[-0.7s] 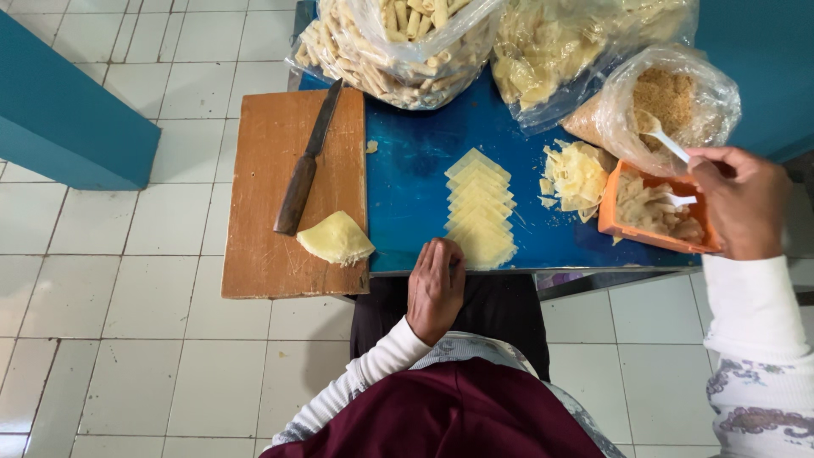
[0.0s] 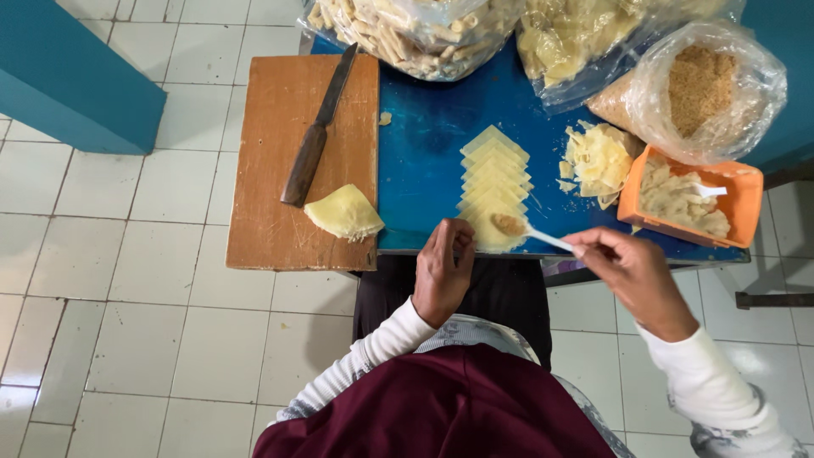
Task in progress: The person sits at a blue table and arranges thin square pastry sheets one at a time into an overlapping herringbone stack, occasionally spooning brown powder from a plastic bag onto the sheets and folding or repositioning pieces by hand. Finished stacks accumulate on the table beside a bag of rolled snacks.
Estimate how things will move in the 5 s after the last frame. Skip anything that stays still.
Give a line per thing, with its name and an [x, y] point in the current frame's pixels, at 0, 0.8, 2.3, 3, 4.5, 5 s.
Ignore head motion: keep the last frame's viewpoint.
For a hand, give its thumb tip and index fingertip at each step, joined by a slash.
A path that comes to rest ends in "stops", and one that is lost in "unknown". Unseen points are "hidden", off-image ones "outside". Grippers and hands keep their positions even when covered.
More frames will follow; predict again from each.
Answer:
white plastic powder spoon: [537, 234] [559, 218] [705, 118] stops
left hand: [470, 240]/[468, 232] [474, 238]/[469, 225] [493, 254]/[490, 229] [490, 245]/[490, 226] [490, 233]/[490, 231] [484, 233]/[481, 223]
right hand: [579, 249]/[568, 239] [609, 231]/[599, 221] [533, 233]/[538, 229] [513, 250]/[510, 224] [503, 236]/[507, 227] [524, 240]/[501, 208]

